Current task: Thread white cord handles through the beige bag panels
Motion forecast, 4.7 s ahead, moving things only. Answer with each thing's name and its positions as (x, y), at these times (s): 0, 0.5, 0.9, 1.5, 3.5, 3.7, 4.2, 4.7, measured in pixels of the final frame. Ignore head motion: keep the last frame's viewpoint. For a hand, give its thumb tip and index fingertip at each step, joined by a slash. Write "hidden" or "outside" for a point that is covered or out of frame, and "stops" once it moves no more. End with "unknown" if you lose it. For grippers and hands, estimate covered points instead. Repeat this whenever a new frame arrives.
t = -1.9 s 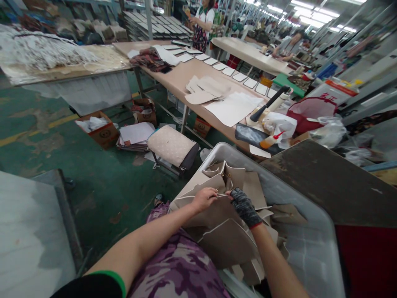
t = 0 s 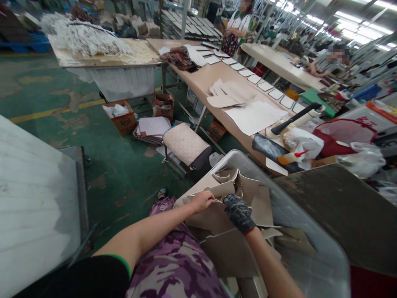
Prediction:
beige bag panel assembly: (217, 233) (214, 232) (214, 231) (213, 233) (217, 231) (219, 231) (222, 236) (222, 242)
left hand: (214, 202)/(214, 202) (210, 200)/(210, 200) (208, 200)/(208, 201) (208, 203)/(212, 202) (203, 202)/(205, 205) (205, 201)/(205, 204) (216, 212)/(217, 214) (220, 223)/(221, 222)
right hand: (227, 205)/(224, 203) (221, 204)/(219, 203) (221, 203)/(219, 202) (215, 201)/(215, 201) (219, 203)/(219, 204) (237, 205)/(237, 207) (237, 217)/(232, 216) (237, 229)/(232, 221)

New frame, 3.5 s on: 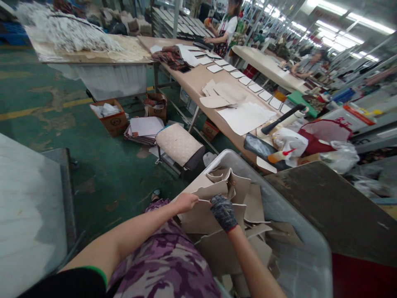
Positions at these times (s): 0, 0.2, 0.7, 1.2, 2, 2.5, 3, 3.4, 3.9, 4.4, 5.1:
beige bag panel assembly: (211, 231) (213, 230) (216, 236) (216, 241) (217, 236) (217, 222) (210, 213) (211, 210) (208, 207) (207, 213) (207, 224)
left hand: (197, 203)/(199, 205) (199, 202)/(199, 204) (210, 212)/(211, 214) (214, 222)/(215, 221) (216, 219)/(218, 221) (213, 218)/(220, 220) (213, 214)/(213, 214) (212, 204)/(212, 208) (208, 208)/(209, 208) (207, 205)/(208, 207) (212, 208)/(212, 210)
right hand: (213, 203)/(213, 203) (230, 204)/(230, 206) (230, 216)/(225, 215) (230, 228)/(225, 220) (228, 227)/(227, 223) (221, 216)/(217, 218) (216, 210)/(214, 215) (215, 211)/(214, 216) (213, 202)/(210, 208) (221, 206)/(215, 203) unknown

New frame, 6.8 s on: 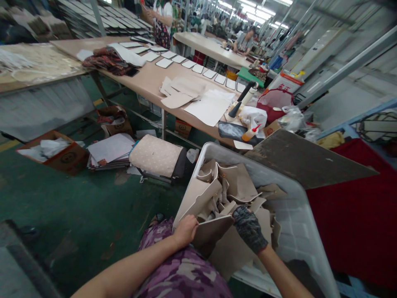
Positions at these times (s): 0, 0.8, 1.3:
beige bag panel assembly: (222, 238) (226, 217) (233, 233)
left hand: (197, 227)/(199, 229) (226, 243)/(228, 240) (192, 211)/(189, 206)
right hand: (237, 215)/(234, 217) (221, 220)/(217, 213) (243, 238)/(234, 229)

